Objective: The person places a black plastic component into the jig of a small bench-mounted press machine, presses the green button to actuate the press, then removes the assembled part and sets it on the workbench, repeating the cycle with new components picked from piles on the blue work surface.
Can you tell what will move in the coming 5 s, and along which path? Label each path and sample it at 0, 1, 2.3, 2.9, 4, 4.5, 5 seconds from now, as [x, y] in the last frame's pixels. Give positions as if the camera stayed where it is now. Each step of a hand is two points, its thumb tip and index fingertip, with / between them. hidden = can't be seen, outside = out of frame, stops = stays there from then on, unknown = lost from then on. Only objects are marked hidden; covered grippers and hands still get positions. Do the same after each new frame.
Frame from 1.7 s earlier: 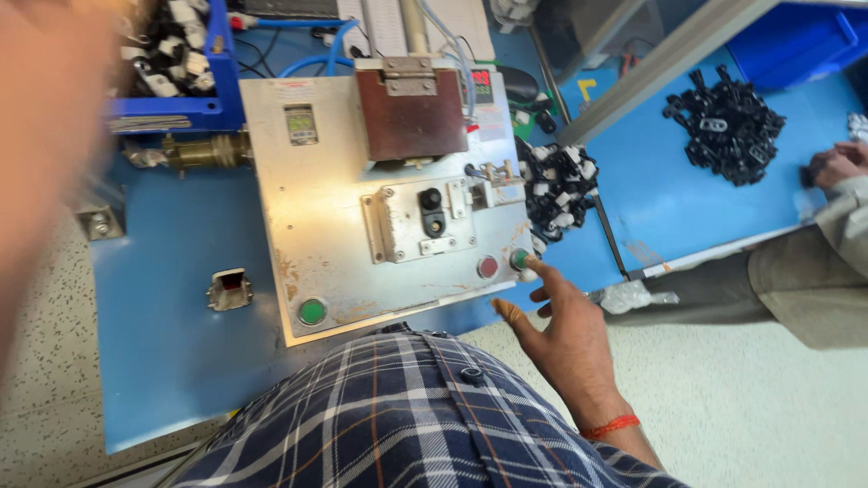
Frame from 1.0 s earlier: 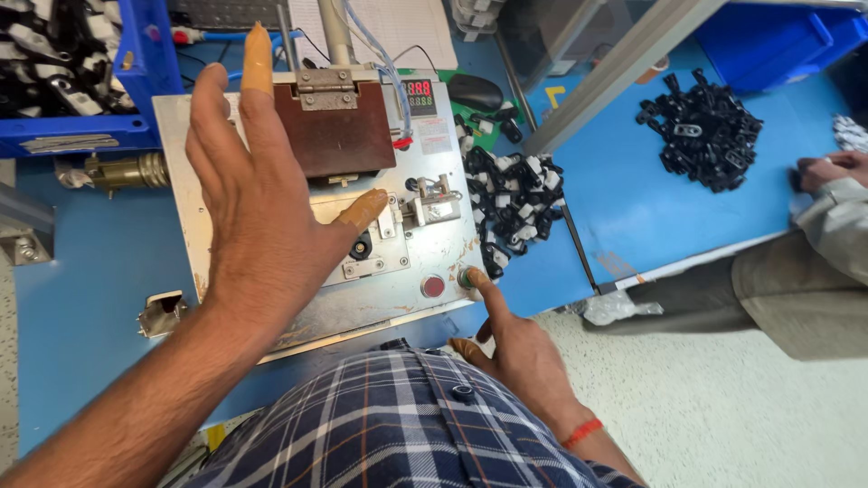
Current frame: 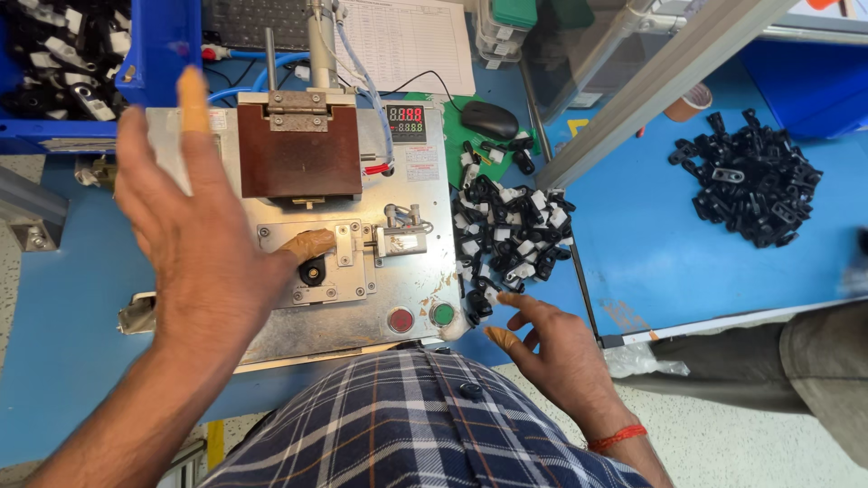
black and white plastic component: [480, 304] [478, 304] [443, 357] [368, 297] [312, 264] stops
left hand: [321, 247]/[183, 86] [291, 240]/[205, 95] [355, 261]/[338, 163] [275, 135]/[224, 118] unknown
right hand: [485, 333]/[498, 292] [486, 306]/[472, 299] [480, 343]/[458, 330] [383, 285]/[405, 267] [440, 373]/[486, 315] [438, 401]/[478, 311] [457, 394]/[471, 313]

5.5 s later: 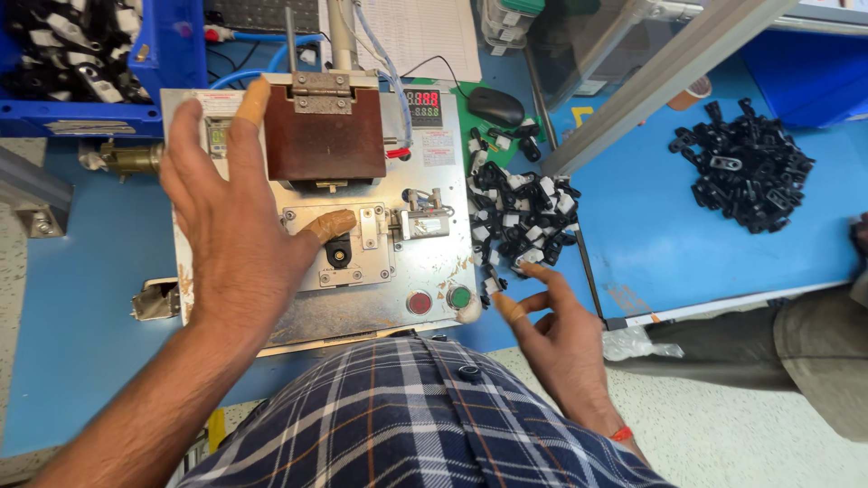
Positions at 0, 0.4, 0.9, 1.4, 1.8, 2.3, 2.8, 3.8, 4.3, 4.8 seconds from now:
black and white plastic component: [338, 248] [338, 248] [338, 248] [338, 248] [338, 248] [338, 248] [340, 232] [134, 258] hidden hidden
black and white plastic component: [491, 289] [491, 289] [491, 289] [499, 295] [513, 300] [473, 361] [456, 324] [351, 232] [337, 241] [337, 241]
left hand: [339, 224]/[256, 84] [341, 222]/[262, 82] [341, 220]/[265, 81] [342, 221]/[269, 91] [364, 241]/[286, 127] [344, 257]/[276, 122] [362, 239]/[356, 138] [152, 260]/[99, 186] unknown
right hand: [495, 307]/[525, 270] [508, 297]/[531, 280] [487, 325]/[486, 294] [498, 310]/[497, 287] [509, 319]/[508, 284] [456, 358]/[468, 290] [487, 331]/[477, 306] [344, 224]/[359, 205] [423, 328]/[467, 282] [445, 378]/[477, 291]

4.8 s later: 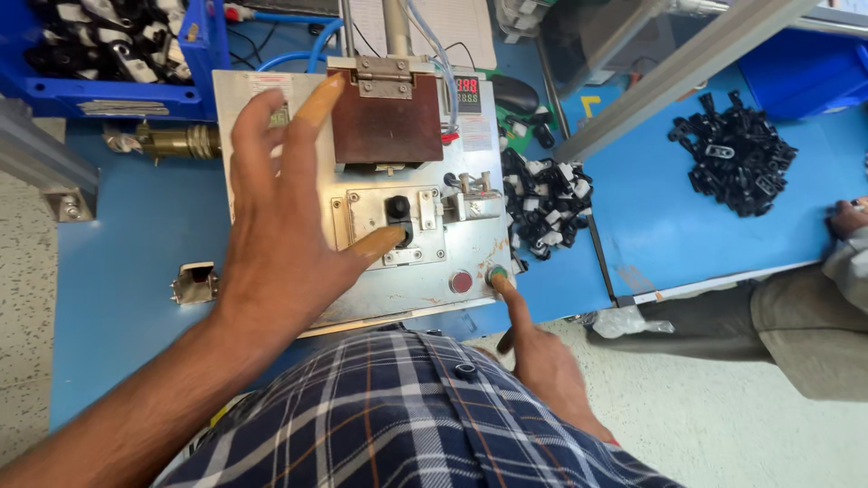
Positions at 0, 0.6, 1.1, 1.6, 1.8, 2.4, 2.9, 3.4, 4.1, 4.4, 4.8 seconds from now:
black and white plastic component: [399, 220] [399, 220] [399, 220] [399, 220] [399, 220] [399, 220] [399, 220] [392, 212] [253, 229] [182, 237] hidden
black and white plastic component: hidden hidden hidden hidden hidden [543, 259] [502, 326] [506, 310] [445, 252] [398, 214] [397, 218]
left hand: [391, 239]/[319, 98] [413, 207]/[341, 68] [382, 213]/[317, 65] [396, 201]/[330, 61] [368, 210]/[322, 71] [405, 202]/[339, 69] [433, 261]/[388, 148] [414, 231]/[400, 125] [345, 86]/[311, 68] [190, 238]/[118, 174] [151, 116]/[82, 5]
right hand: [475, 356]/[503, 273] [485, 351]/[500, 272] [510, 299]/[528, 254] [508, 296]/[508, 263] [502, 286]/[505, 259] [537, 271]/[543, 251] [482, 321]/[492, 266] [519, 298]/[506, 292] [447, 243]/[457, 226] [382, 206]/[400, 190] [398, 216]/[418, 186]

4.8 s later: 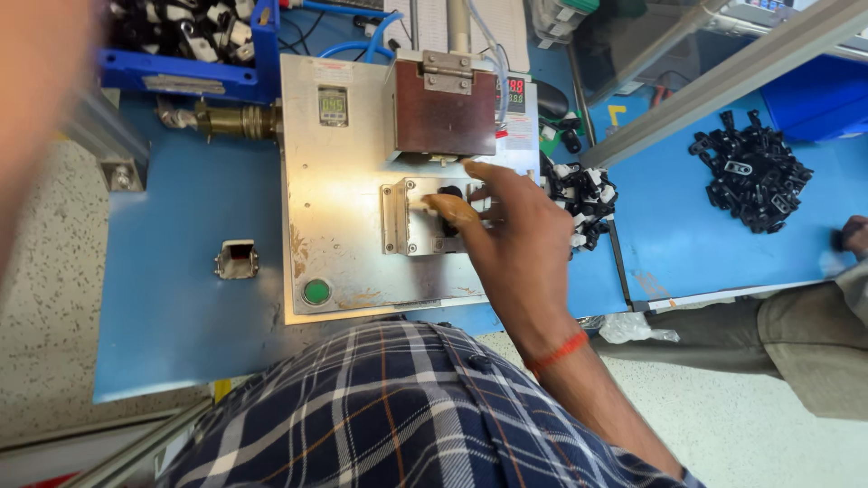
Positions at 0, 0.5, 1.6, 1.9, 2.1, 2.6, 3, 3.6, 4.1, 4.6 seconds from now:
black and white plastic component: hidden hidden [576, 244] [576, 244] [576, 244] [563, 240] [566, 246] [554, 287] [546, 291] [537, 296]
left hand: [229, 97]/outside [400, 180]/[339, 76] [439, 201]/[383, 59] [408, 210]/[364, 47] [419, 204]/[381, 57] [394, 207]/[347, 69] [420, 201]/[353, 61] [437, 199]/[387, 60] [461, 208]/[456, 117] [470, 219]/[485, 121]
right hand: [450, 208]/[471, 181] [490, 338]/[533, 277] [515, 330]/[527, 265] [550, 290]/[571, 244] [567, 273]/[587, 244] [552, 253]/[563, 226] [560, 258]/[565, 241] [545, 301]/[539, 264] [521, 335]/[518, 272] [556, 297]/[545, 279]

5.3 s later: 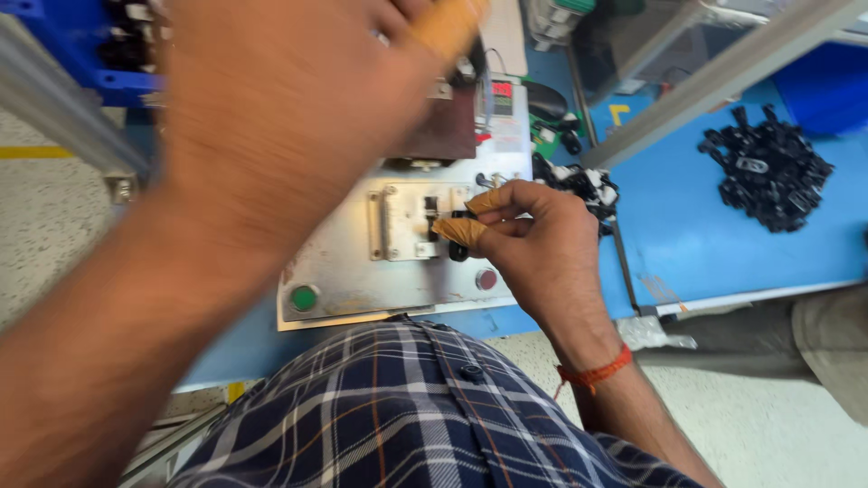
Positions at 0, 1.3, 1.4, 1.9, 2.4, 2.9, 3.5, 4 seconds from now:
black and white plastic component: [458, 235] [434, 222] stops
black and white plastic component: hidden hidden hidden hidden hidden hidden [553, 226] [585, 238]
left hand: [430, 60]/[412, 46] [378, 220]/[325, 115] [410, 228]/[358, 110] [444, 206]/[390, 82] [428, 204]/[353, 70] [407, 198]/[343, 77] [408, 197]/[330, 73] [406, 200]/[350, 72]
right hand: [474, 236]/[474, 213] [487, 344]/[527, 277] [487, 345]/[525, 274] [496, 347]/[522, 270] [518, 324]/[532, 262] [557, 286]/[574, 262] [537, 237]/[547, 224] [602, 251]/[589, 232]

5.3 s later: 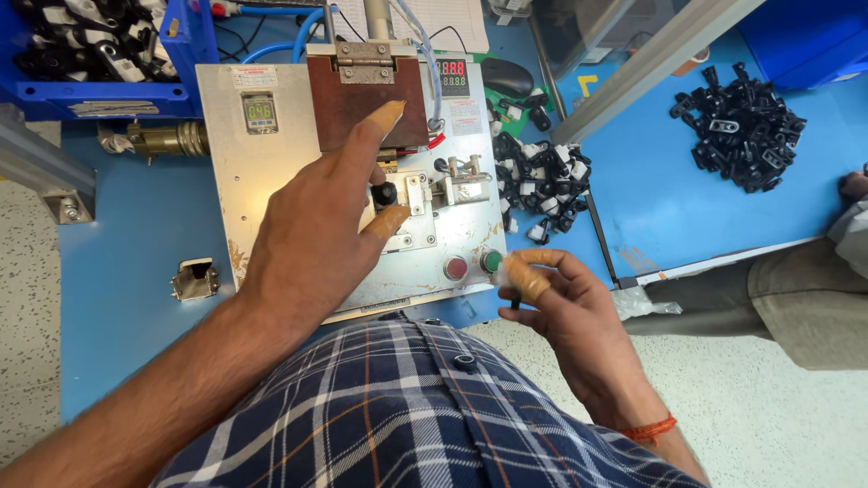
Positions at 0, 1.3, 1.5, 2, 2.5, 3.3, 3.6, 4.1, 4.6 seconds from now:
black and white plastic component: [509, 283] [391, 207] stops
left hand: [403, 218]/[389, 111] [168, 153]/[118, 53] [129, 68]/outside [343, 222]/[255, 112] [406, 190]/[301, 58] [373, 197]/[249, 63] [374, 197]/[267, 70] [364, 197]/[288, 65] [365, 199]/[281, 66]
right hand: [523, 275]/[513, 261] [384, 191]/[396, 176] [436, 223]/[454, 210] [470, 333]/[504, 268] [483, 326]/[503, 257] [514, 269]/[530, 243] [524, 262]/[537, 240] [497, 266]/[492, 232] [514, 254]/[513, 236]

